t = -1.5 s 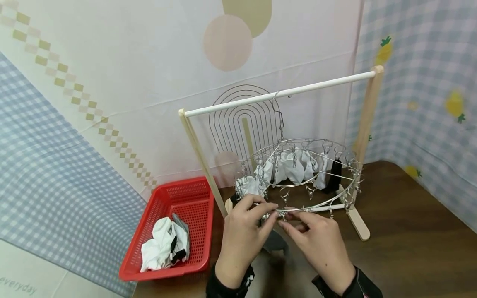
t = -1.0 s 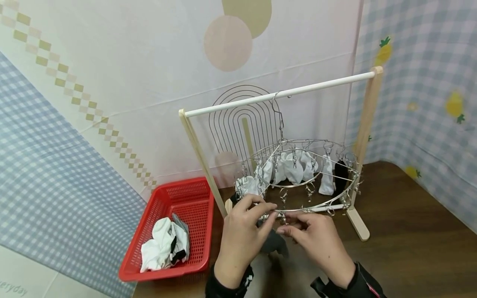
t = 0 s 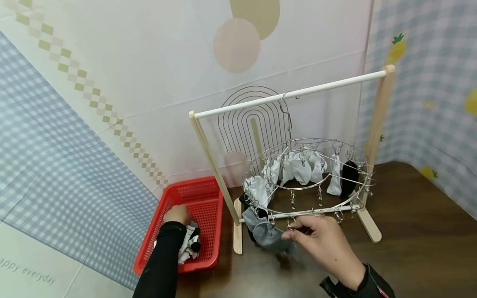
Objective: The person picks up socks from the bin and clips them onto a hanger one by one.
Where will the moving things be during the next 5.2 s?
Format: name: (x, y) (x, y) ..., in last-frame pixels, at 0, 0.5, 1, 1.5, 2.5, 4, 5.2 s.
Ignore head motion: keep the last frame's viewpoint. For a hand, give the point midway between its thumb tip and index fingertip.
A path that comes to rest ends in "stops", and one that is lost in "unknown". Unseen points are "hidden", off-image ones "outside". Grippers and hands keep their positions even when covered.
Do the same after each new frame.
grey sock: (191, 220) (190, 206) (274, 255) (289, 263) (285, 255) (276, 248) (276, 248)
right hand: (287, 235) (290, 235) (293, 235) (292, 233) (292, 235) (298, 222) (284, 221)

